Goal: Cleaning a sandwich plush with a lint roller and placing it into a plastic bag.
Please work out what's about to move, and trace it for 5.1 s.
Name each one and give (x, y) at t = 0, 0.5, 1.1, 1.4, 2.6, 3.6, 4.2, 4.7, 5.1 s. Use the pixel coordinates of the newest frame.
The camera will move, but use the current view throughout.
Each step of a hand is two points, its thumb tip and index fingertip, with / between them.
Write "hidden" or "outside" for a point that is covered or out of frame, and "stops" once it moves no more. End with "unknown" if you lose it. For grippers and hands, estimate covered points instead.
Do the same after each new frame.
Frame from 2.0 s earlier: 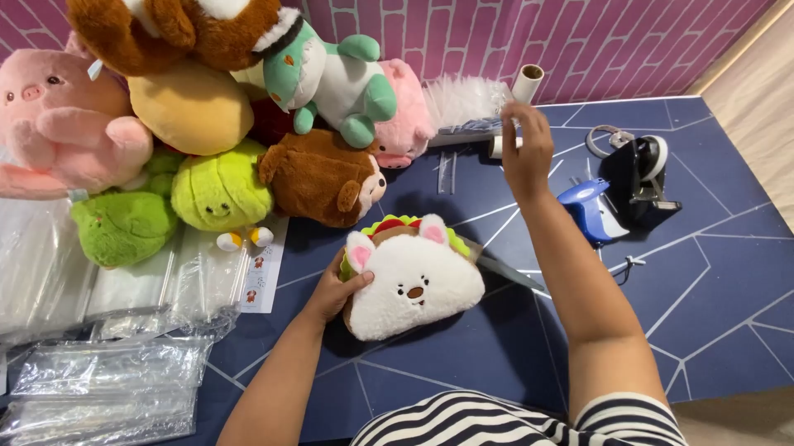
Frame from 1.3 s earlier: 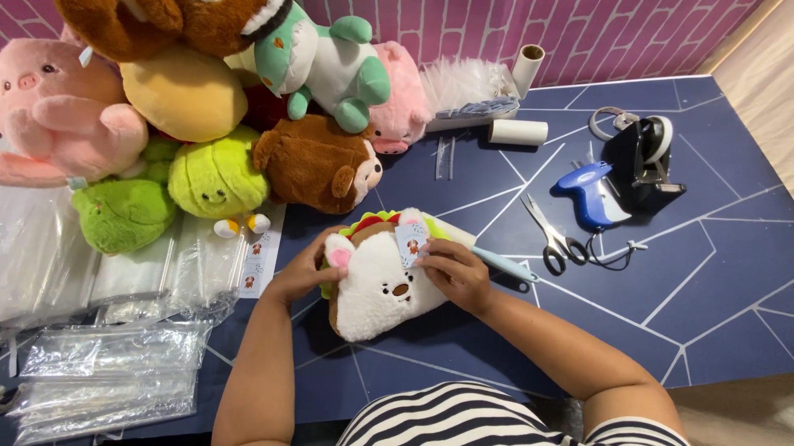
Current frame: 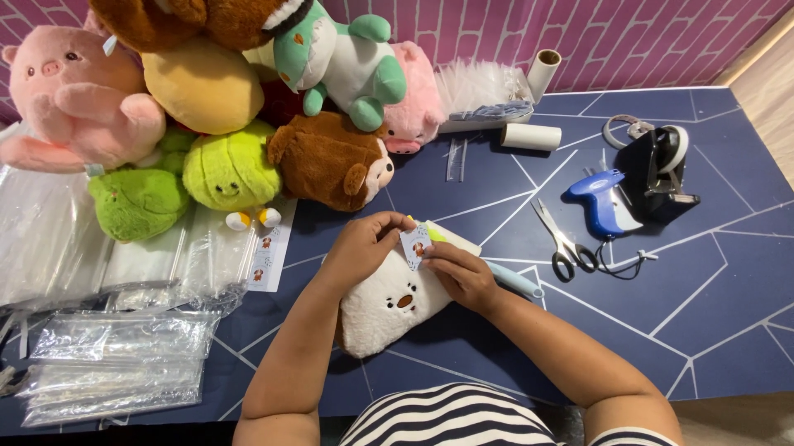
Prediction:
blue tagging gun: (604, 202) (604, 202) (604, 202) (604, 202) (581, 192) (455, 253) (453, 252) (439, 254) (432, 261)
left hand: (393, 232)/(411, 225) (405, 236)/(413, 221) (402, 234)/(399, 218) (398, 235)/(390, 240) (409, 242)/(399, 242) (393, 239)/(387, 238) (395, 240)/(387, 237) (398, 247)/(395, 234) (393, 241)/(398, 229)
right hand: (430, 264)/(425, 262) (430, 263)/(423, 261) (404, 226)/(402, 217) (398, 231)/(398, 218) (575, 216)/(612, 195) (440, 277)/(430, 270) (441, 277)/(430, 274) (430, 278)/(430, 284) (427, 281)/(428, 264)

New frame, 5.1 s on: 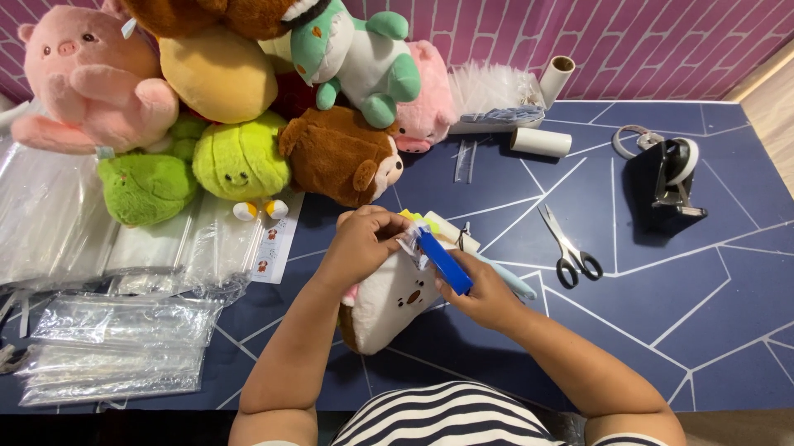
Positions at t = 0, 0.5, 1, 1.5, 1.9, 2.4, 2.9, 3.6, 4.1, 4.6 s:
white sandwich plush with animal face: (392, 292) (398, 277) (399, 278) (395, 277) (398, 277) (403, 282) (407, 291) (415, 289) (436, 253) (439, 252)
small paper hang tag: (412, 247) (426, 254) (424, 254) (422, 240) (416, 234) (420, 241) (432, 254) (463, 273) (486, 237) (489, 238)
blue tagging gun: (444, 261) (451, 272) (450, 275) (465, 274) (533, 179) (597, 199) (597, 211) stops
left hand: (404, 240)/(410, 228) (420, 239)/(427, 229) (417, 240)/(419, 229) (407, 230)/(408, 221) (399, 228)/(401, 214) (404, 235)/(411, 218) (416, 243)/(421, 222) (306, 251)/(284, 226) (243, 340)/(193, 324) (181, 330)/(184, 324)
right hand: (437, 281)/(438, 264) (443, 274)/(450, 262) (440, 278)/(444, 261) (451, 279)/(444, 265) (511, 200)/(539, 185) (586, 213)/(620, 211) (467, 288)/(467, 203) (448, 314)/(456, 254) (469, 265)/(481, 227) (471, 265)/(485, 226)

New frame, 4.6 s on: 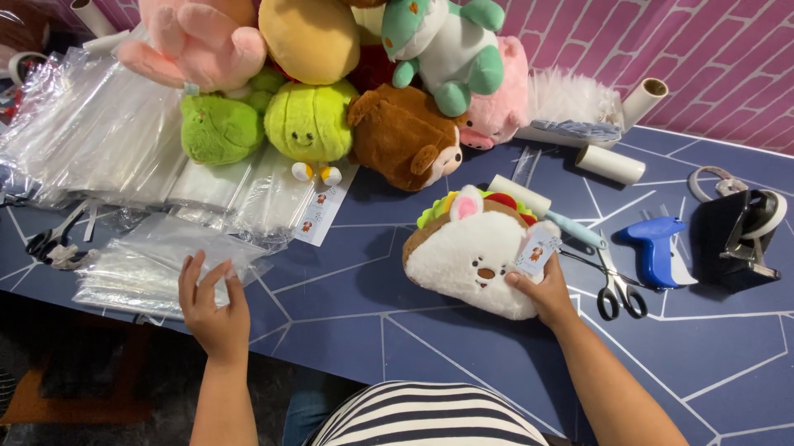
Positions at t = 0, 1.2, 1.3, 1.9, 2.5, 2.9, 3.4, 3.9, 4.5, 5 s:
white sandwich plush with animal face: (479, 255) (479, 252) (479, 252) (479, 252) (479, 252) (479, 252) (477, 249) (489, 242) (450, 267) (437, 277)
small paper hang tag: (536, 253) (528, 227) (528, 227) (528, 227) (528, 227) (528, 227) (528, 227) (545, 214) (495, 268) (505, 266)
clear plastic bag: (186, 258) (391, 286) (390, 285) (326, 287) (336, 284) (339, 281) (333, 273) (337, 275) (336, 271) (325, 273)
left hand: (226, 270)/(229, 265) (361, 281)/(338, 229) (355, 285)/(341, 234) (261, 296)/(233, 289) (305, 327)/(296, 309) (401, 324)/(393, 288) (379, 290)/(375, 290) (389, 292)/(401, 284) (388, 280)/(395, 261) (390, 277)/(388, 241)
right hand: (509, 276)/(531, 240) (437, 281)/(444, 238) (451, 272)/(459, 229) (596, 411)/(588, 410) outside (573, 434)/(540, 399) (492, 305)/(509, 240) (519, 291)/(540, 259) (466, 320)/(477, 296) (471, 288)/(505, 249)

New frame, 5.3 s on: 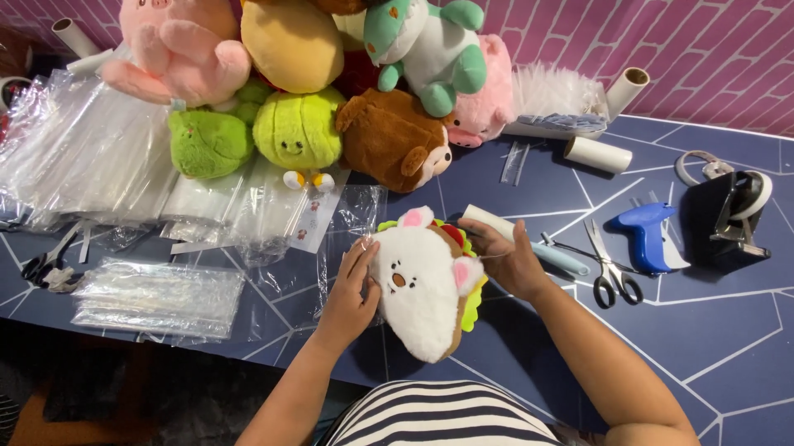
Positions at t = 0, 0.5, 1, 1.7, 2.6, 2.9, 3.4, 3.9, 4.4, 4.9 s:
white sandwich plush with animal face: (422, 285) (421, 299) (419, 304) (422, 307) (408, 295) (406, 296) (412, 291) (395, 274) (391, 263) (366, 256)
small paper hang tag: (495, 269) (494, 285) (499, 290) (503, 298) (466, 281) (473, 284) (472, 262) (463, 247) (447, 234) (431, 234)
clear plastic bag: (325, 260) (334, 248) (356, 258) (368, 265) (349, 269) (349, 267) (344, 261) (339, 259) (350, 260) (357, 267)
lint roller with light blue handle: (526, 244) (526, 244) (526, 244) (526, 244) (526, 244) (526, 244) (526, 244) (526, 244) (526, 244) (521, 264)
left hand: (372, 281)/(380, 244) (382, 301)/(405, 266) (378, 341)/(364, 321) (382, 346)/(371, 297) (392, 347)/(397, 292) (390, 345)/(402, 293) (407, 348)/(418, 299) (408, 339)/(417, 291) (432, 338)/(439, 284) (444, 344)/(447, 291)
right hand: (520, 224)/(457, 223) (431, 250)/(422, 211) (430, 247)/(424, 225) (433, 249)/(431, 236) (457, 251)/(431, 242) (445, 269)/(441, 248) (450, 257)/(440, 246) (448, 283)/(435, 237) (456, 287)/(435, 221) (430, 286)/(438, 217)

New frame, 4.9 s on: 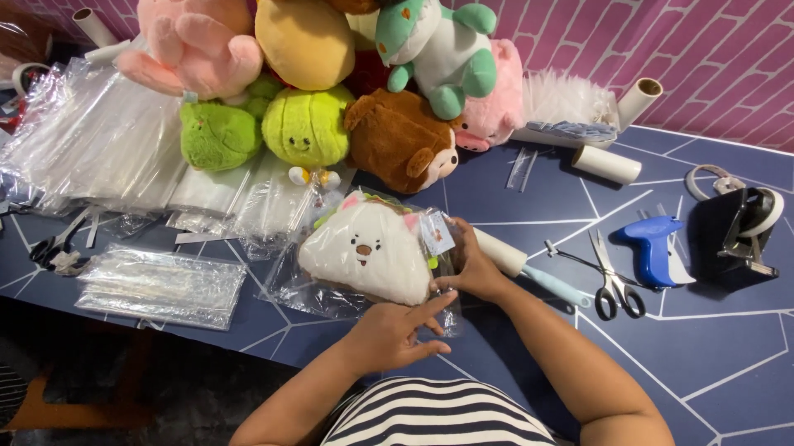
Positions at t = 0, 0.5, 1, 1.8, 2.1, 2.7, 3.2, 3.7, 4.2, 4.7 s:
white sandwich plush with animal face: (370, 253) (376, 258) (373, 254) (380, 261) (393, 276) (394, 256) (375, 252) (385, 254) (390, 259) (392, 243)
small paper hang tag: (435, 233) (452, 238) (440, 246) hidden hidden hidden hidden hidden hidden hidden
clear plastic bag: (360, 264) (380, 267) (382, 268) (398, 267) (410, 279) (414, 273) (396, 267) (397, 272) (400, 277) (405, 264)
lint roller with light blue handle: (525, 269) (532, 273) (535, 273) (550, 247) stops
left hand: (443, 345)/(449, 292) (426, 292)/(411, 244) (390, 272)/(387, 240) (333, 279)/(317, 256) (350, 280)/(335, 257) (358, 279)/(352, 260) (345, 281)/(322, 252) (384, 319)/(408, 322) (404, 331)/(418, 327) (434, 332)/(441, 325)
right hand: (432, 287)/(444, 218) (431, 285)/(453, 215) (449, 261)/(466, 215) (444, 247)/(438, 248) (416, 278)/(422, 271) (404, 267)/(426, 252) (450, 233)/(432, 240) (442, 229)/(417, 237) (424, 257)/(411, 267) (425, 272)/(407, 277)

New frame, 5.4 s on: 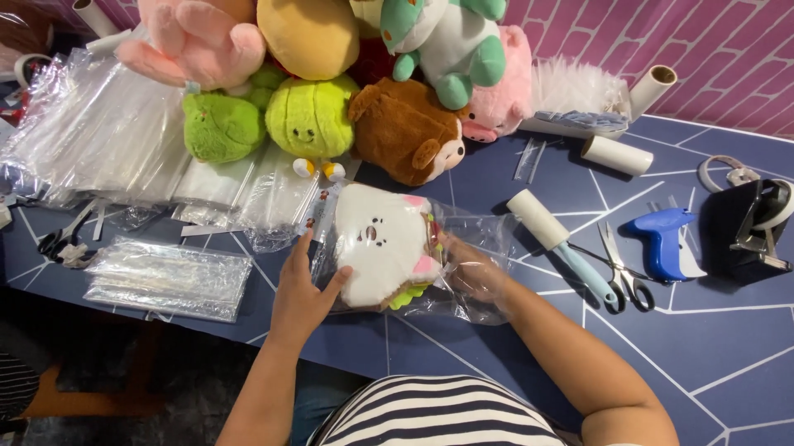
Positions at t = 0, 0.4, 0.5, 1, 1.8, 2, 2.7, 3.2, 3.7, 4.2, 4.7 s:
white sandwich plush with animal face: (385, 248) (387, 257) (388, 258) (412, 232) (427, 221) (426, 215) (378, 276) (368, 269) (352, 256) (388, 243) (405, 227)
small paper hang tag: hidden hidden hidden (438, 315) (443, 310) (445, 309) (454, 306) (446, 271) (440, 231) (462, 273) (463, 272)
clear plastic bag: (412, 256) (419, 266) (418, 268) (424, 263) (439, 253) (441, 246) (422, 271) (409, 247) (401, 204) (451, 240) (457, 232)
left hand: (355, 269)/(311, 233) (367, 283)/(335, 241) (369, 289)/(341, 245) (347, 260)/(329, 230) (437, 306)/(425, 308) (413, 321)/(399, 283) (362, 277)/(352, 265) (353, 267)/(347, 251) (346, 278)/(351, 249) (352, 234)/(371, 238) (381, 205)/(394, 214)
right hand: (443, 242)/(435, 240) (423, 262)/(412, 254) (430, 267)/(423, 260) (429, 252)/(430, 248) (440, 260)/(433, 259) (448, 250)/(437, 248) (471, 242)/(464, 201) (520, 221)/(515, 215) (580, 209)/(549, 162) (520, 256)/(506, 246) (469, 275)/(473, 253)

